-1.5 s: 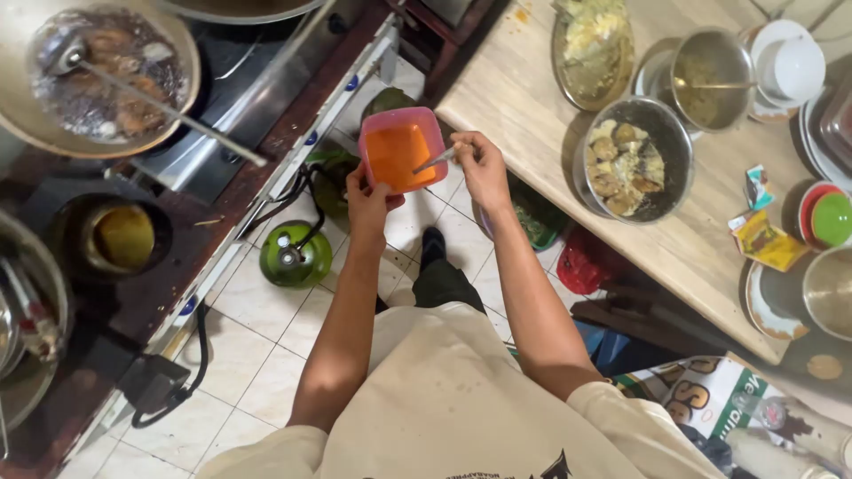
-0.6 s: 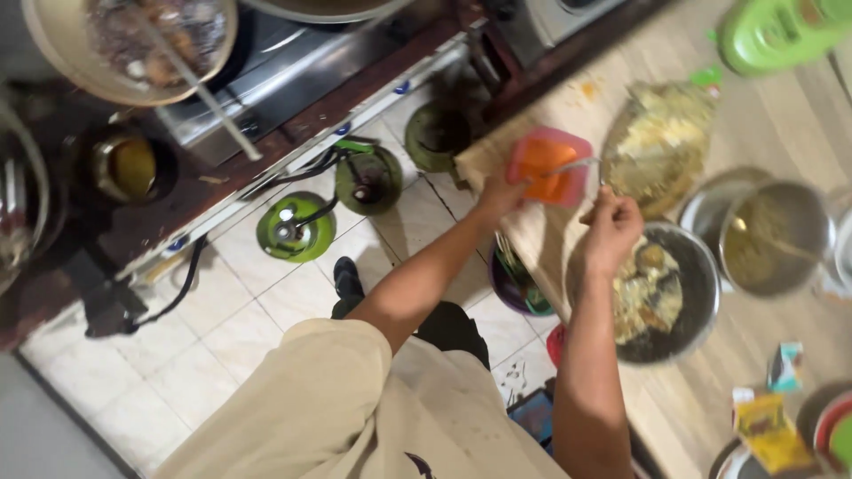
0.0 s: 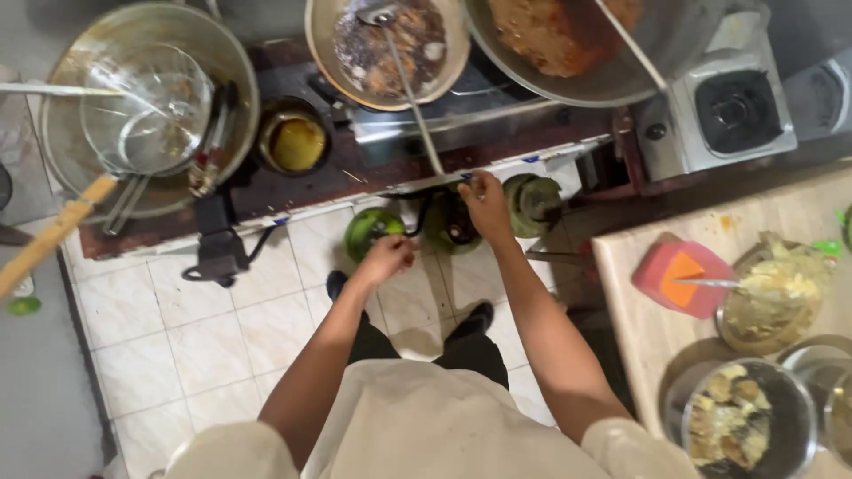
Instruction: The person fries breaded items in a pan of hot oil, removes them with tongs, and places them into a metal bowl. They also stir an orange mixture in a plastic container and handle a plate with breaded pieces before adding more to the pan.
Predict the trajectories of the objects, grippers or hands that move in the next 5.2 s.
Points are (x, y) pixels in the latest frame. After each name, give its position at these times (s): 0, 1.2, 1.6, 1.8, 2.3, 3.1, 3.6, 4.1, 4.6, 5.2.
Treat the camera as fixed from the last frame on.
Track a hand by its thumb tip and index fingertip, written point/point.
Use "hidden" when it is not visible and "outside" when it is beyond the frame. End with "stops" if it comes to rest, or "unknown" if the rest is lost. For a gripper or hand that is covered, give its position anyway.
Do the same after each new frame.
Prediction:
long-handled metal ladle: (409, 93) (389, 82) (371, 84) (367, 86) (259, 108) (208, 156) (216, 142) stops
metal tongs with red grips: (213, 140) (213, 140) (218, 129) (214, 121) (81, 102) (126, 114) (269, 69) (409, 87) (448, 50) (441, 35)
left hand: (413, 243)/(413, 250) (224, 147)/(180, 142) (242, 158)/(216, 159) (231, 148)/(217, 157) (131, 153)/(136, 157) (156, 173)/(159, 173) (293, 160)/(292, 139) (267, 164)/(262, 142) (270, 176)/(264, 156) (276, 145)/(262, 122)
right hand: (463, 183)/(475, 169) (408, 161)/(415, 181) (390, 166)/(396, 187) (385, 167)/(388, 187) (296, 181)/(307, 186) (237, 199)/(259, 184) (280, 128)/(288, 135) (426, 135)/(450, 109) (466, 91)/(488, 55) (473, 74)/(475, 37)

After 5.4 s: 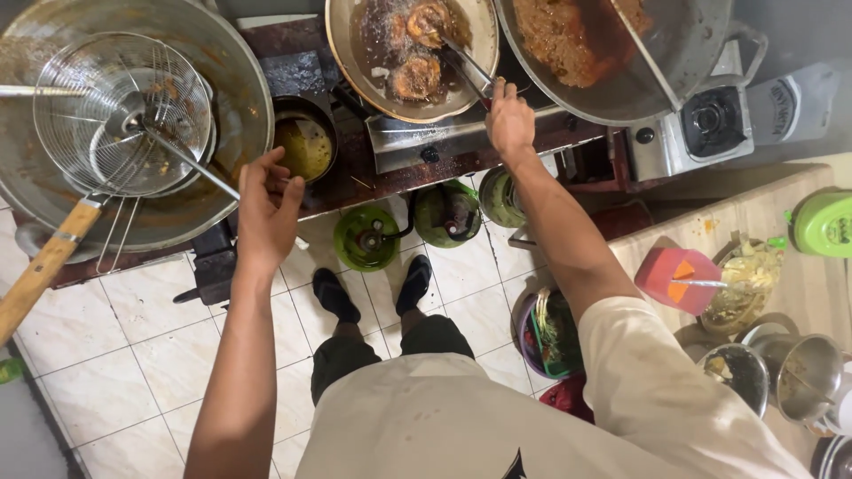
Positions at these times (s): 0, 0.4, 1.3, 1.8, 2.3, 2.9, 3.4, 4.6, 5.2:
metal tongs with red grips: (470, 72) (489, 81) (476, 92) (441, 55) (399, 37) (430, 89) (206, 112) hidden hidden
breaded fried piece: (427, 23) (453, 30) (445, 53) (431, 56) hidden hidden hidden hidden hidden
left hand: (300, 181)/(281, 150) (293, 181)/(273, 151) (291, 177)/(274, 148) (280, 164)/(267, 138) (226, 193)/(212, 166) (233, 166)/(225, 142) (107, 185)/(90, 172) (278, 170)/(275, 159) (599, 332)/(603, 323)
right hand: (497, 111)/(503, 77) (504, 128)/(523, 91) (502, 123)/(515, 92) (444, 106)/(469, 76) (410, 81)/(424, 59) (435, 139)/(461, 118) (252, 167)/(272, 135) (364, 215)/(362, 204) (601, 390)/(596, 385)

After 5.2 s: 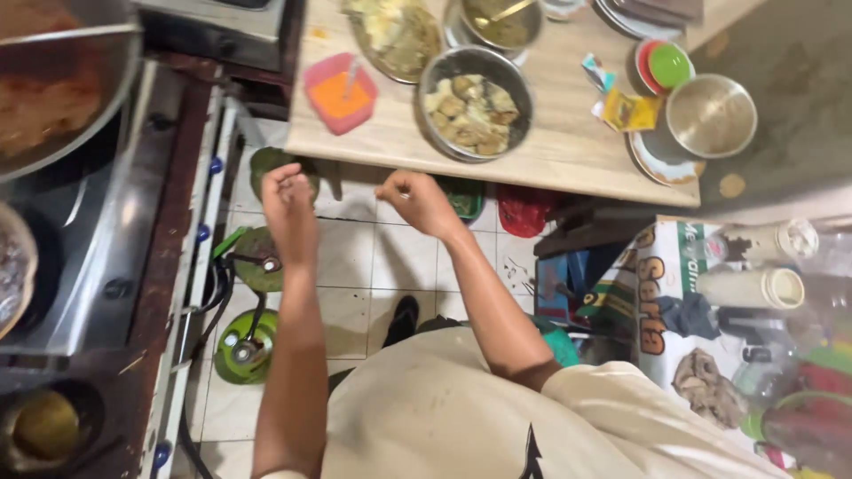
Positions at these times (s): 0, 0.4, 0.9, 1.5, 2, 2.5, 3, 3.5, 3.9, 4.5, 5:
pink plastic container of orange mixture: (339, 93) (339, 93) (358, 100) (379, 95) (422, 49) (418, 69) (369, 105) (340, 139) (322, 152) (300, 168) (292, 169)
small metal fork: (351, 76) (351, 76) (369, 89) (387, 78) (430, 28) (461, 55) (414, 107) (351, 135) (331, 136) (314, 150) (312, 146)
left hand: (301, 177)/(296, 168) (372, 141)/(367, 128) (354, 116)/(326, 129) (369, 122)/(354, 112) (412, 86)/(379, 72) (414, 114)/(376, 102) (361, 150)/(327, 132) (324, 182)/(303, 163) (307, 195)/(282, 176) (287, 213)/(263, 194) (282, 213)/(256, 195)
right hand: (383, 194)/(380, 195) (473, 153)/(466, 145) (480, 94)/(471, 90) (445, 55)/(440, 55) (437, 11)/(433, 19) (478, 34)/(462, 42) (424, 94)/(411, 99) (372, 122)/(361, 122) (356, 129)/(346, 122) (344, 144)/(332, 139) (335, 136)/(326, 132)

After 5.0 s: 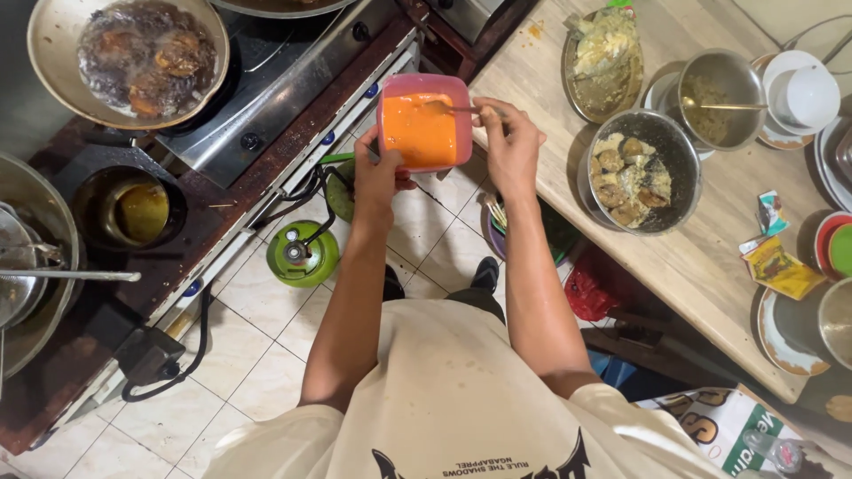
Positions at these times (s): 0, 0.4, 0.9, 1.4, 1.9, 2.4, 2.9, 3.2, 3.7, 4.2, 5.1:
pink plastic container of orange mixture: (425, 122) (416, 118) (414, 120) (418, 118) (419, 117) (416, 113) (416, 113) (409, 111) (419, 117) stops
small metal fork: (457, 109) (457, 138) (431, 115) (436, 102) (449, 100) (411, 113) (444, 92) (445, 123) (424, 99) (428, 120) (444, 108)
right hand: (486, 109)/(477, 102) (475, 120)/(464, 127) (446, 113)/(438, 106) (454, 94)/(447, 97) (461, 85)/(456, 89) (427, 104)/(422, 104) (456, 84)/(458, 87) (458, 93)/(453, 107) (440, 97)/(433, 94) (441, 99)/(436, 104) (471, 98)/(460, 102)

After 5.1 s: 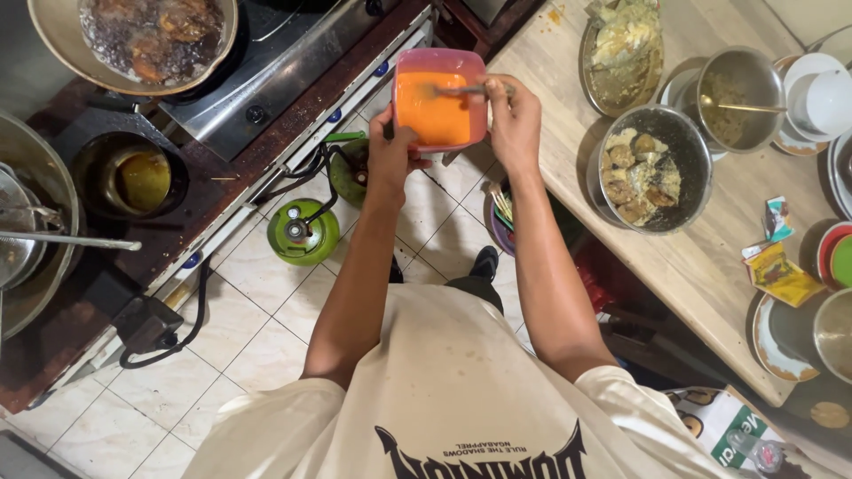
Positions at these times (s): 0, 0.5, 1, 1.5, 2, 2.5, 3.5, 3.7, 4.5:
small metal fork: (461, 90) (459, 92) (465, 107) (458, 89) (444, 95) (483, 108) (458, 88) (453, 102) (456, 94)
right hand: (489, 81)/(477, 85) (491, 81)/(480, 85) (493, 84)/(481, 89) (480, 77)/(467, 84) (466, 81)/(460, 84) (491, 82)/(490, 95) (493, 75)/(475, 84) (478, 79)/(465, 90) (489, 70)/(474, 78)

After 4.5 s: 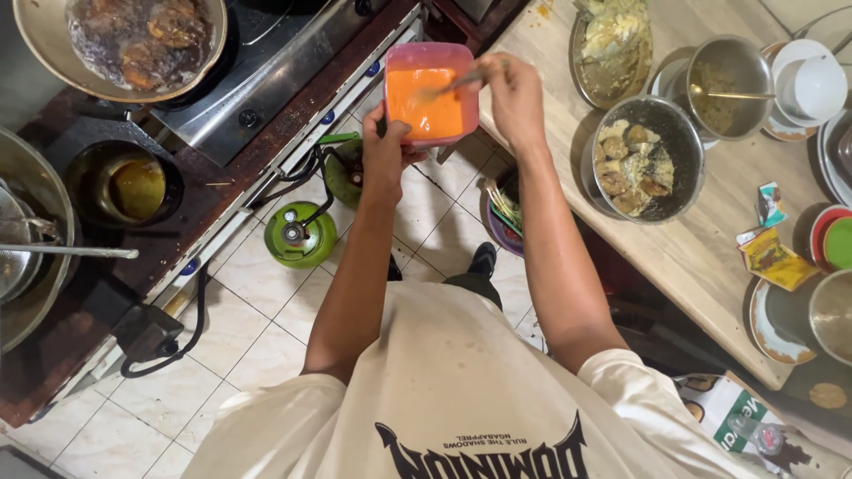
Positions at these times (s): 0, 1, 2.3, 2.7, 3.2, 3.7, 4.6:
pink plastic container of orange mixture: (431, 93) (484, 91) (597, 74) stops
small metal fork: (453, 85) (504, 90) (607, 53) stops
left hand: (405, 125)/(388, 104) (456, 111)/(441, 104) (509, 118)/(472, 120) (435, 207)/(422, 187) (267, 360)/(257, 335) (157, 384)/(153, 357) outside
right hand: (485, 59)/(470, 69) (568, 91)/(558, 91) (583, 66)/(570, 72) (538, 103)/(533, 128) (411, 179)/(404, 173) (252, 188)/(271, 212) (244, 132)/(245, 148)

